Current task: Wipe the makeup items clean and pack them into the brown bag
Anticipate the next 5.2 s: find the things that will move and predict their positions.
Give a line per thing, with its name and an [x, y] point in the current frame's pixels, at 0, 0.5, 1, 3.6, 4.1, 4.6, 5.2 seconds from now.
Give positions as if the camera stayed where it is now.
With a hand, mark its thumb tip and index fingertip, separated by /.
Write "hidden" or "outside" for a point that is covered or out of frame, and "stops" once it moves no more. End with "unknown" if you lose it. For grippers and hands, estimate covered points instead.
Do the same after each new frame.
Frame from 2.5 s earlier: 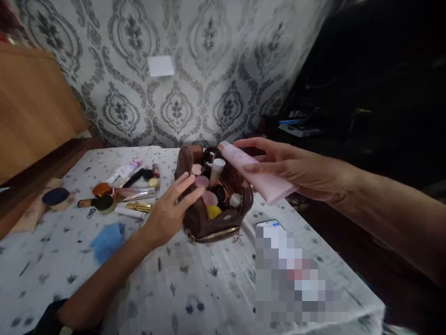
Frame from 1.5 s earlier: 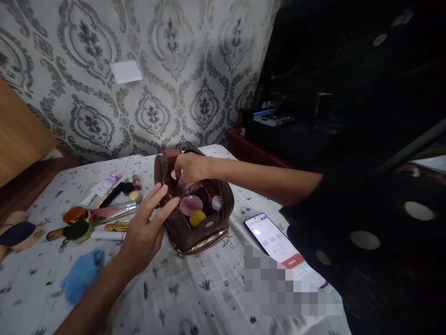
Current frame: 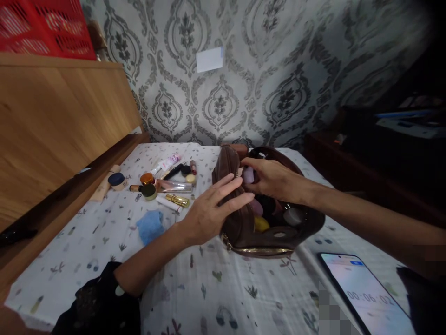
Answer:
pale pink cosmetic tube: [248, 176] [251, 182] [260, 173] [253, 157] [254, 160] stops
right hand: [244, 184]/[236, 175] [248, 189]/[238, 182] [260, 179]/[255, 171] [256, 159]/[249, 156] unknown

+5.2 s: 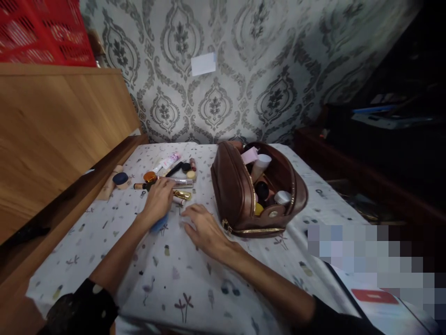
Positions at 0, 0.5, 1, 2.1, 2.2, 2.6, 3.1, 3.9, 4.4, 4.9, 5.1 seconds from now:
blue cloth: [160, 224] [160, 224] [160, 224] [164, 204] [176, 206] [177, 210] [170, 208] [184, 209] [178, 209] [172, 209] [180, 208]
gold makeup tubes: [181, 195] [181, 195] [185, 200] [187, 208] [189, 211] [192, 215] [182, 226] [195, 199] [197, 204] [199, 201] [200, 199]
left hand: [172, 188]/[178, 185] [172, 189]/[179, 189] [180, 202]/[186, 199] [165, 203]/[168, 198] [174, 201]/[176, 199] [177, 201]/[171, 208] [171, 197]/[176, 201] [182, 210]/[183, 200] unknown
right hand: [184, 224]/[178, 220] [192, 213]/[185, 203] [195, 212]/[190, 196] [188, 212]/[187, 210] [187, 213]/[185, 210] [189, 217]/[185, 214] [178, 217]/[179, 218] [189, 210]/[192, 208] [190, 205]/[190, 204] [190, 206]/[192, 203] [194, 205]/[193, 201]

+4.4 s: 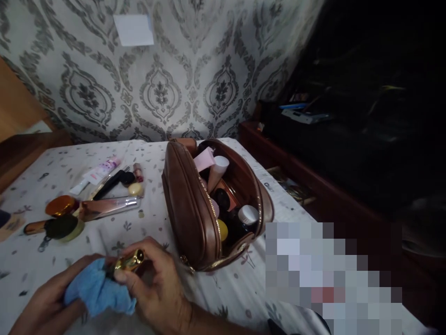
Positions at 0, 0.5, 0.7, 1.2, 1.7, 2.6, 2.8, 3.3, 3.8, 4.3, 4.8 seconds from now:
blue cloth: [99, 271] [92, 270] [102, 269] [89, 275] [82, 268] [96, 272] [98, 272] [100, 276] [98, 278] [101, 244] hidden
gold makeup tubes: [128, 263] [131, 256] [134, 250] [127, 254] [110, 268] [110, 257] [105, 260] [112, 272] [119, 283] [118, 276] [130, 249]
right hand: [109, 276]/[117, 262] [110, 278]/[120, 259] [123, 263]/[123, 254] [120, 255]/[121, 260] [118, 259]/[117, 260] [97, 286]/[102, 244] [99, 285]/[101, 238] [114, 285]/[104, 263] [102, 294]/[119, 297] [112, 282]/[114, 278] [143, 252]/[135, 247]

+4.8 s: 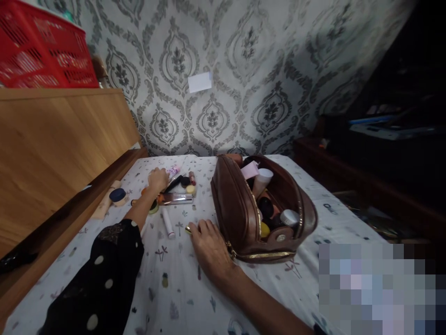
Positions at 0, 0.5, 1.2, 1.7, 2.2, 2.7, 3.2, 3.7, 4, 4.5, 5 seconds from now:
blue cloth: hidden hidden [167, 185] [170, 182] [168, 188] [182, 217] [170, 222] [172, 225] [175, 247] [185, 240] [167, 236]
gold makeup tubes: [189, 229] [189, 230] [189, 227] [189, 228] [190, 230] [191, 240] stops
pink and white printed tube: [174, 171] [174, 171] [176, 174] [175, 175] [175, 183] [191, 218] [173, 244] [163, 259] [167, 269] [173, 259] [179, 250]
left hand: [169, 175]/[165, 171] [173, 178]/[169, 173] [176, 177]/[172, 176] [175, 177]/[171, 174] [172, 185]/[171, 181] [190, 215]/[190, 208] [167, 202]/[172, 207] [166, 227]/[170, 224] [181, 236]/[189, 218] [182, 226]/[184, 230] [168, 229]/[172, 226]
right hand: [196, 235]/[191, 230] [196, 234]/[190, 231] [197, 235]/[190, 226] [196, 234]/[189, 226] [190, 235]/[188, 223] [196, 219]/[197, 204] [193, 218]/[192, 214] [189, 228]/[186, 228] [179, 247]/[183, 237] [183, 251]/[187, 240] [186, 232]/[194, 225]

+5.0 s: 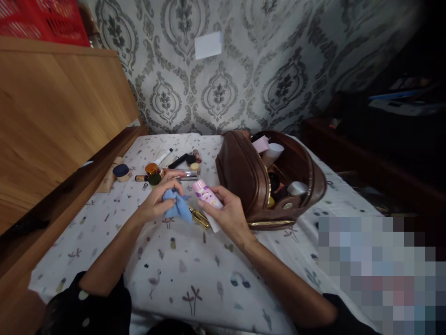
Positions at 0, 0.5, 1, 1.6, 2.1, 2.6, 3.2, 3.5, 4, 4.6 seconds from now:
blue cloth: [177, 205] [179, 214] [183, 216] [186, 221] [188, 206] [182, 195] [186, 212] [187, 214] [185, 209] [183, 215]
pink and white printed tube: [208, 201] [202, 221] [204, 217] [203, 217] [206, 208] [206, 206] [207, 218] [207, 215] [203, 209] [203, 224]
left hand: [178, 199]/[181, 196] [187, 201]/[186, 177] [191, 193]/[187, 186] [189, 194]/[185, 182] [193, 191]/[183, 187] [183, 189]/[173, 193] [186, 200]/[194, 187] [189, 200]/[192, 194] [186, 198]/[193, 189] [190, 196]/[191, 202]
right hand: [197, 201]/[203, 195] [185, 222]/[188, 211] [187, 217]/[192, 206] [189, 218]/[194, 206] [194, 206]/[196, 194] [195, 204]/[197, 195] [192, 214]/[193, 206] [193, 217]/[191, 204] [192, 214]/[199, 204] [191, 211]/[197, 212]

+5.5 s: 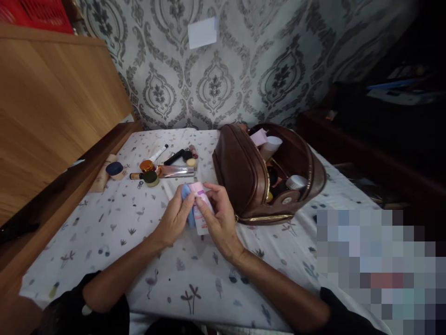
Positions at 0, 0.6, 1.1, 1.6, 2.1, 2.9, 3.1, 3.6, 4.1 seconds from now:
blue cloth: [187, 202] [184, 222] [184, 193] [184, 198] [178, 195] [178, 179] [171, 184] [170, 199] hidden
pink and white printed tube: [201, 207] [205, 206] [193, 200] [197, 195] [197, 195] [197, 188] [195, 185] [193, 184] [214, 183]
left hand: [195, 192]/[198, 196] [201, 210]/[196, 213] [189, 195]/[191, 184] [191, 202]/[193, 192] [191, 199]/[185, 184] [189, 195]/[189, 172] [178, 182]/[177, 170] [180, 179]/[169, 193] unknown
right hand: [199, 197]/[204, 186] [214, 182]/[207, 175] [194, 195]/[195, 194] [207, 186]/[208, 184] [195, 194]/[206, 196] [207, 185]/[212, 188] [208, 185]/[213, 187] [200, 192]/[207, 186] [229, 191]/[227, 178]

